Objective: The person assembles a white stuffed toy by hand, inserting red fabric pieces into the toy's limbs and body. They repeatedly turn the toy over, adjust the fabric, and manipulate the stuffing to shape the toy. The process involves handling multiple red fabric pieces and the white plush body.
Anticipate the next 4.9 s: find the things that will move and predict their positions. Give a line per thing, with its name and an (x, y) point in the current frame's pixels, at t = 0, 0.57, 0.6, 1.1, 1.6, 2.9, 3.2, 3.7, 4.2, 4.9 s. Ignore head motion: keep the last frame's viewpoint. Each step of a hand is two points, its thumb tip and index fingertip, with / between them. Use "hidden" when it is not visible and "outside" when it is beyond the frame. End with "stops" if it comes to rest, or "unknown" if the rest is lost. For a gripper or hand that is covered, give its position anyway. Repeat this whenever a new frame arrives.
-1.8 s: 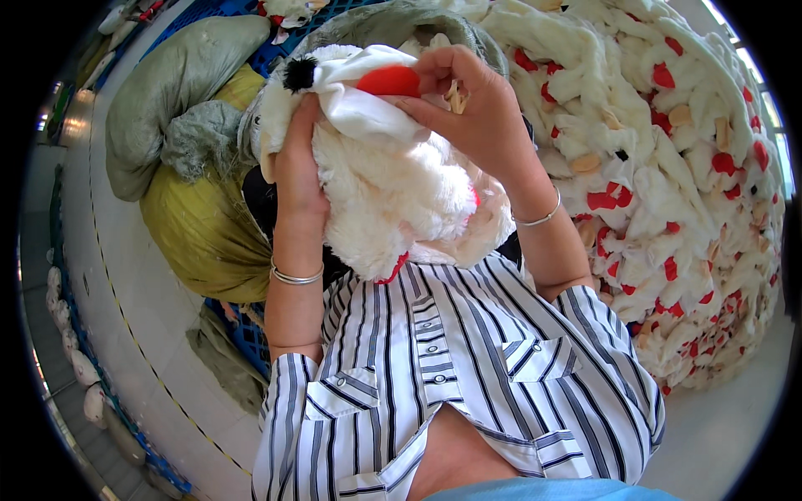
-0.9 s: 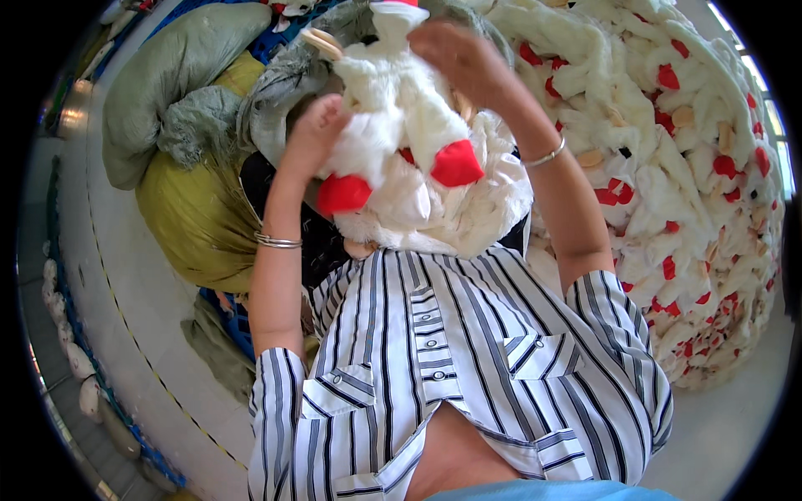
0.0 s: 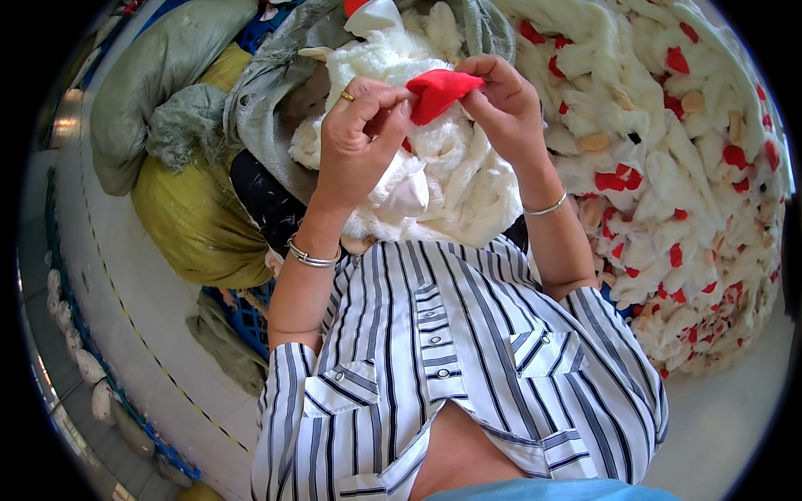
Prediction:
white plush lamb skin with red feet: (391, 119) (387, 118) (385, 118) (387, 120) (383, 126) (364, 135) (371, 143) (373, 141) (310, 118) (297, 125)
left hand: (412, 110)/(413, 103) (391, 99)/(395, 84) (389, 97)/(393, 79) (395, 103)/(396, 75) (375, 91)/(366, 87) (293, 95)/(299, 75) (315, 96)/(325, 80) (358, 128)/(364, 116) (94, 185)/(105, 156) (267, 184)/(258, 177)
right hand: (461, 94)/(458, 76) (478, 65)/(473, 57) (477, 70)/(472, 61) (408, 93)/(400, 86) (436, 68)/(436, 67) (404, 116)/(396, 106) (368, 125)/(361, 103) (379, 115)/(371, 107) (549, 0)/(536, 13) (351, 145)/(360, 133)

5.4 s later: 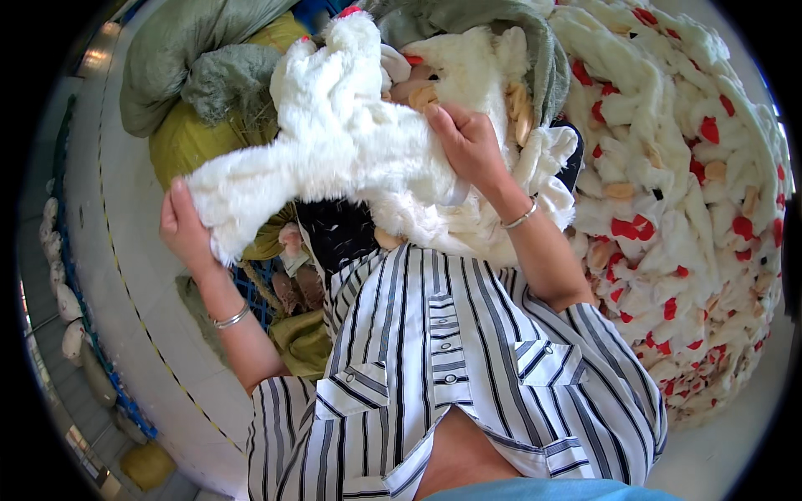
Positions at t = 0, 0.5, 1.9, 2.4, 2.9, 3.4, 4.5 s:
white plush lamb skin with red feet: (341, 138) (343, 163) hidden hidden hidden hidden hidden
white plush lamb skin with red feet: hidden hidden (440, 102) (369, 128) (426, 195) (434, 214) (455, 156)
left hand: (184, 181)/(200, 188) (258, 194)/(263, 196) (327, 139)/(339, 122) (314, 123)/(325, 99) (363, 167)/(387, 138) (414, 170)/(427, 139) (367, 141)/(352, 128)
right hand: (429, 113)/(430, 132) (381, 157)/(399, 173) (455, 51)/(448, 30) (418, 203)/(414, 183) (450, 134)/(407, 72) (419, 190)/(402, 149) (508, 70)/(496, 46)

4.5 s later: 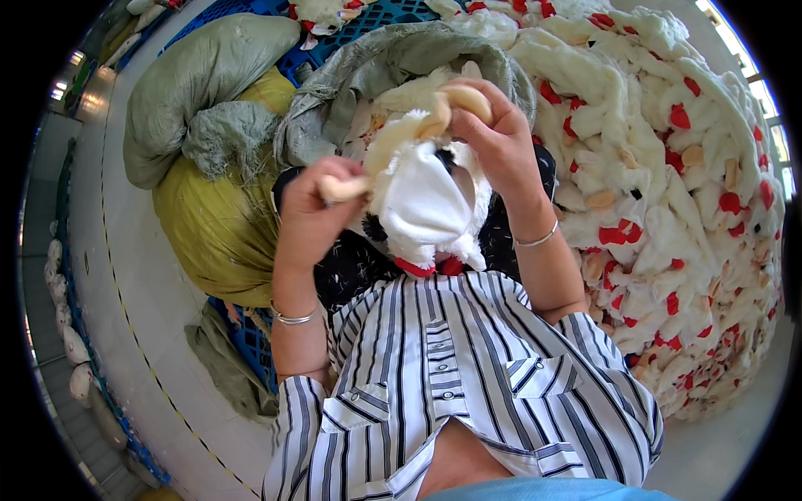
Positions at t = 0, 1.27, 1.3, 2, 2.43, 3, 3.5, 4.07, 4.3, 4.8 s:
white plush lamb skin with red feet: (424, 194) (350, 209) (353, 211) (359, 217) (370, 229) (359, 227) (364, 221) (364, 216) (371, 202) (333, 190)
left hand: (349, 190)/(334, 181) (239, 223)/(242, 219) (250, 211)/(250, 205) (323, 165)/(337, 163) (344, 213)/(351, 200) (326, 170)/(344, 169) (323, 168)/(341, 168) (330, 185)/(339, 171) (286, 187)/(289, 180) (294, 176)/(295, 166)
right hand: (459, 110)/(447, 90) (430, 104)/(408, 109) (415, 108)/(393, 115) (362, 181)/(359, 165) (414, 133)/(414, 141) (352, 239)/(369, 209) (386, 181)/(393, 200) (394, 187)/(390, 210) (447, 186)/(431, 224) (373, 179)/(374, 177)

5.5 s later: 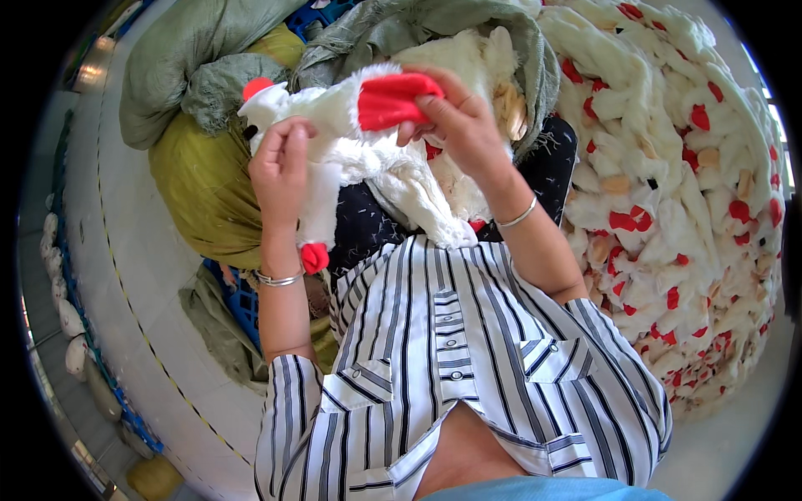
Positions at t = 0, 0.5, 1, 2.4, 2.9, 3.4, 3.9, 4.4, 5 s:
white plush lamb skin with red feet: (345, 138) (407, 146) (419, 158) (413, 161) (412, 168) (429, 165) (448, 123) (456, 116) (436, 106)
left hand: (304, 130)/(310, 121) (429, 104)/(439, 101) (439, 117)/(444, 105) (430, 125)/(434, 117) (430, 140)/(434, 123) (454, 152)/(441, 116) (414, 194)/(408, 165) (413, 147)/(422, 151) (388, 132)/(401, 119)
right hand: (422, 100)/(403, 78) (526, 103)/(498, 74) (490, 104)/(495, 90) (447, 121)/(447, 110) (464, 114)/(461, 83) (485, 116)/(478, 97) (619, 31)/(604, 15) (593, 18)/(582, 7) (567, 44)/(556, 35)

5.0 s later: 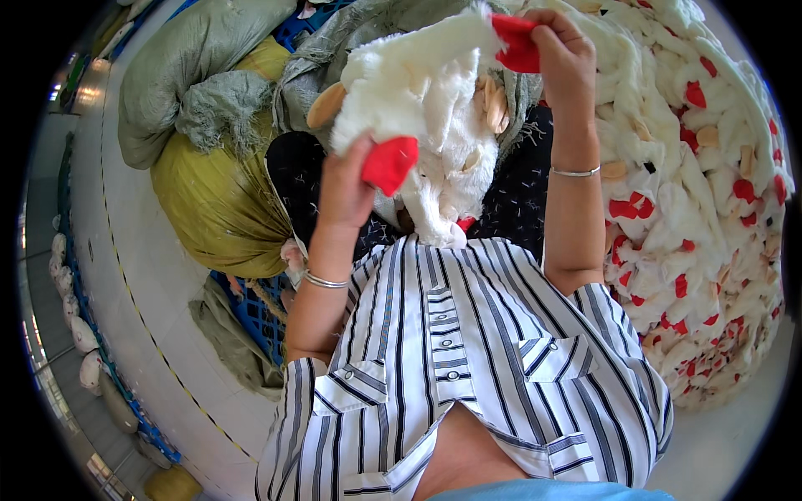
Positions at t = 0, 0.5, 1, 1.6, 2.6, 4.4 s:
white plush lamb skin with red feet: (407, 106) (401, 129) (405, 141) (405, 143) (407, 144) (345, 119)
left hand: (364, 136)/(378, 122) (306, 92)/(350, 87) (328, 90)/(378, 116) (376, 123)/(379, 103) (385, 124)/(386, 113) (111, 182)/(108, 163)
right hand: (536, 28)/(524, 20) (409, 125)/(415, 110) (393, 121)/(399, 99) (419, 112)/(400, 97) (403, 116)/(396, 119) (585, 30)/(566, 35)

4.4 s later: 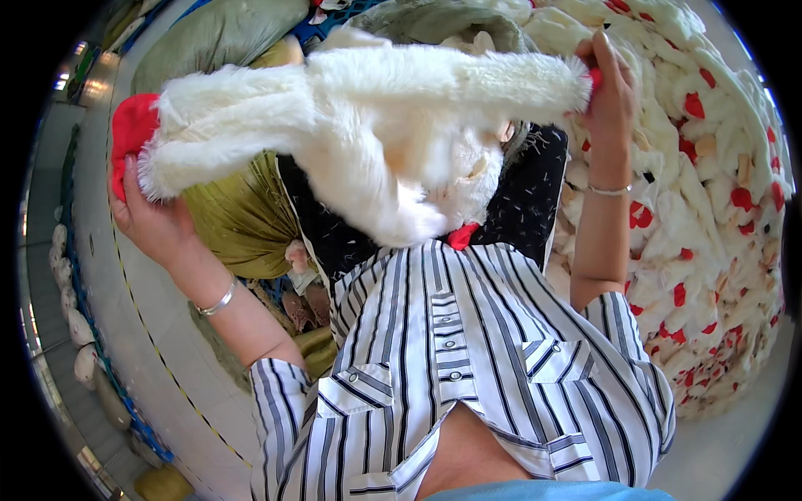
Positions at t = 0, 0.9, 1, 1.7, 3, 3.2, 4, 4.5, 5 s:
white plush lamb skin with red feet: (363, 119) (342, 126) (344, 124) (339, 142) (439, 32) hidden hidden hidden hidden
white plush lamb skin with red feet: hidden hidden hidden hidden hidden (452, 123) (428, 102) (359, 96) (369, 68)
left hand: (121, 166)/(119, 148) (369, 203)/(373, 191) (380, 200)/(384, 188) (208, 214)/(225, 213) (219, 194)/(238, 200) (250, 187)/(262, 194) (416, 175)/(410, 159) (302, 90)/(318, 82) (262, 51)/(265, 33)
right hand: (591, 44)/(573, 49) (398, 189)/(399, 193) (396, 195)/(395, 199) (400, 126)/(401, 139) outside (476, 8)/(475, 10) outside/(452, 2) (443, 60)/(440, 69) (412, 55)/(402, 67)

